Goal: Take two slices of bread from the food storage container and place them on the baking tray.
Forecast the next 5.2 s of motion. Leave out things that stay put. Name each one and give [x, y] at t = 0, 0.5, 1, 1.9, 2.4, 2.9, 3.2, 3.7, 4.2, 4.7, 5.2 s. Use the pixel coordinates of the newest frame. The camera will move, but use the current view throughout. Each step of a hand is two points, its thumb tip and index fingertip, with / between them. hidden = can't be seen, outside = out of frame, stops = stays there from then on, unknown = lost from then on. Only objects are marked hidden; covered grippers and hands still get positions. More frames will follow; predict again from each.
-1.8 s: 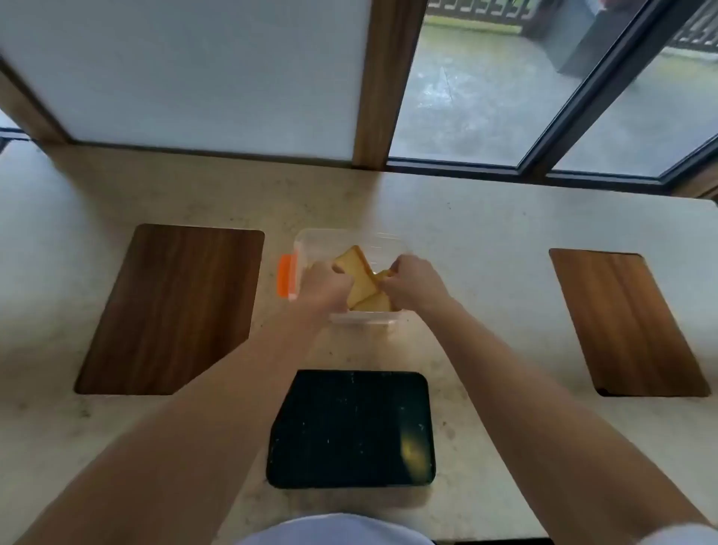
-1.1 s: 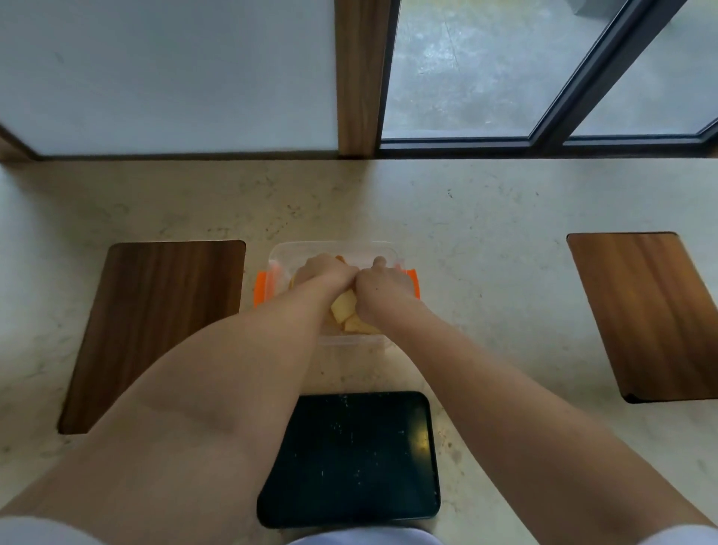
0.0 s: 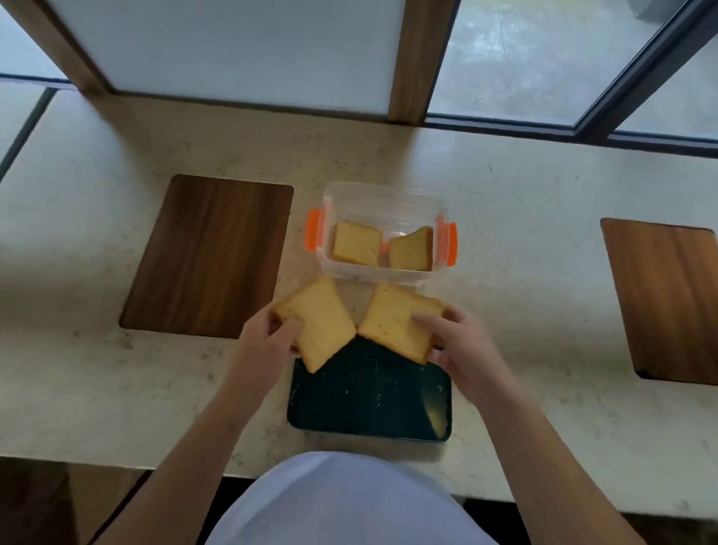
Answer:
slice of bread: [401, 321] [339, 366] [335, 351] stops
slice of bread: [315, 323] [285, 386] [274, 369] [277, 374] [286, 379] [308, 369] [326, 396] [335, 403] [327, 398] [332, 400] [337, 400]
left hand: [298, 321]/[304, 317] [269, 386]/[272, 382] [257, 366]/[258, 358] [264, 372]/[266, 367] [274, 376]/[276, 371] [294, 379]/[293, 366] [311, 412]/[306, 390] [308, 403]/[301, 398] [309, 414]/[297, 391] [313, 412]/[317, 375] [328, 406]/[330, 364]
right hand: [411, 314]/[413, 301] [342, 359]/[347, 350] [332, 363]/[365, 331] [330, 381]/[353, 329] [331, 373]/[350, 328] [345, 364]/[352, 370] [351, 404]/[352, 397] [360, 401]/[365, 392] [345, 415]/[356, 384] [350, 404]/[363, 377] [351, 386]/[361, 360]

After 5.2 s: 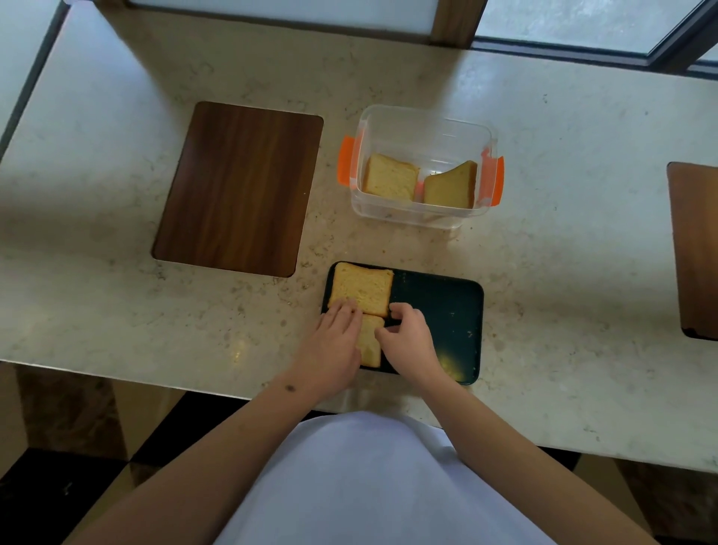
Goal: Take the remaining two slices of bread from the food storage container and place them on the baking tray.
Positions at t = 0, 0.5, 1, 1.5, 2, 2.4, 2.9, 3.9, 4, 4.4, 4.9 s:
slice of bread: [450, 187] [450, 187] [435, 205] [447, 184] [524, 184] [461, 319] [452, 302] stops
slice of bread: [390, 179] [390, 179] [390, 179] [408, 186] [422, 118] [387, 315] [396, 301] [400, 327] [399, 328] [412, 330] [434, 355]
left hand: [357, 343]/[360, 303] [405, 161]/[408, 155] [397, 177]/[399, 160] [392, 185]/[392, 172] [413, 134]/[406, 135] [383, 319]/[371, 310] [390, 302]/[382, 291] [395, 327]/[388, 312] [396, 327]/[387, 313] [404, 338]/[401, 324] [409, 341]/[406, 341]
right hand: [380, 325]/[390, 302] [450, 172]/[448, 153] [432, 189]/[442, 180] [446, 166]/[449, 169] [535, 187]/[528, 183] [462, 327]/[458, 320] [448, 310]/[447, 310] [448, 312]/[445, 317] [449, 315]/[446, 320] [445, 334]/[438, 342] [457, 344]/[468, 344]

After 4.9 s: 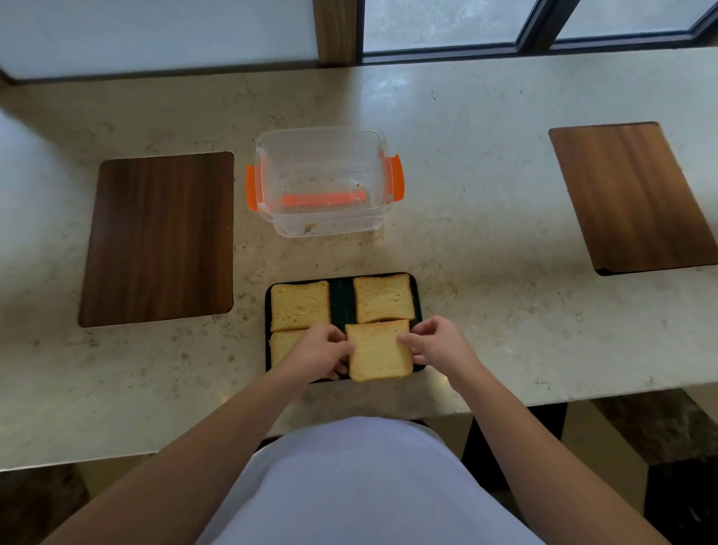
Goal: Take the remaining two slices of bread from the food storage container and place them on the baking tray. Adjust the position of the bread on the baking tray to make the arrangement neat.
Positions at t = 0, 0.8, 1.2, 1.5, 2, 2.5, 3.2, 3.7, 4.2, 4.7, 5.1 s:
left hand: [353, 343]/[352, 343] [364, 359]/[354, 336] [362, 342]/[369, 317] [359, 338]/[373, 326] [363, 348]/[371, 332] [281, 330]/[272, 314] [283, 308]/[278, 300] [293, 307]/[288, 301] [296, 305]/[284, 297] [294, 305]/[280, 296] [279, 328]/[272, 315]
right hand: [397, 334]/[410, 331] [410, 338]/[413, 335] [411, 338]/[414, 324] [413, 324]/[414, 321] [424, 318]/[421, 321] [338, 322]/[338, 300] [322, 315]/[333, 298] [324, 313]/[337, 297] [327, 313]/[334, 305] [325, 310]/[333, 305] [327, 322]/[339, 315]

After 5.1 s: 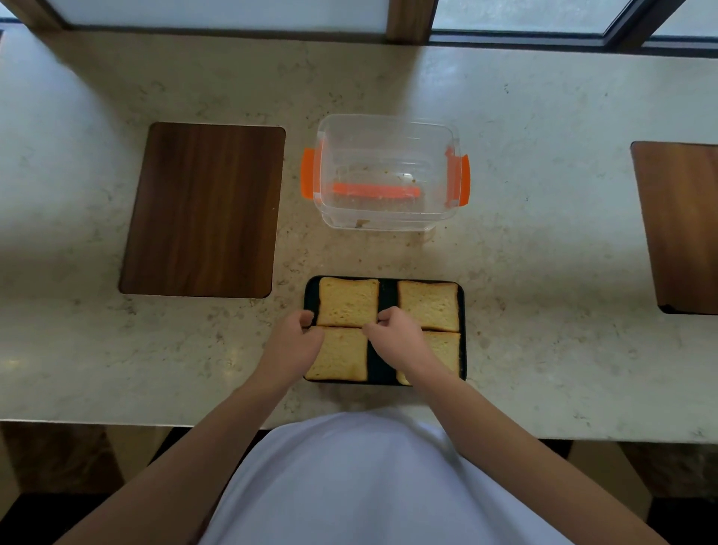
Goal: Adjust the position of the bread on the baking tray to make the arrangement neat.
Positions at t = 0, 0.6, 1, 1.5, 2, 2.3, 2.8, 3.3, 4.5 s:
left hand: [319, 325]/[311, 308] [318, 350]/[318, 339] [329, 351]/[321, 349] [403, 318]/[387, 295] [405, 311]/[400, 299] [405, 311]/[403, 300] [398, 311]/[393, 302] [403, 310]/[391, 289] [411, 358]/[395, 345]
right hand: [369, 325]/[379, 318] [360, 356]/[371, 354] [366, 359]/[378, 365] [441, 310]/[453, 299] [442, 312]/[459, 305] [440, 310]/[456, 303] [433, 309]/[444, 305] [437, 309]/[451, 298] [445, 353]/[452, 348]

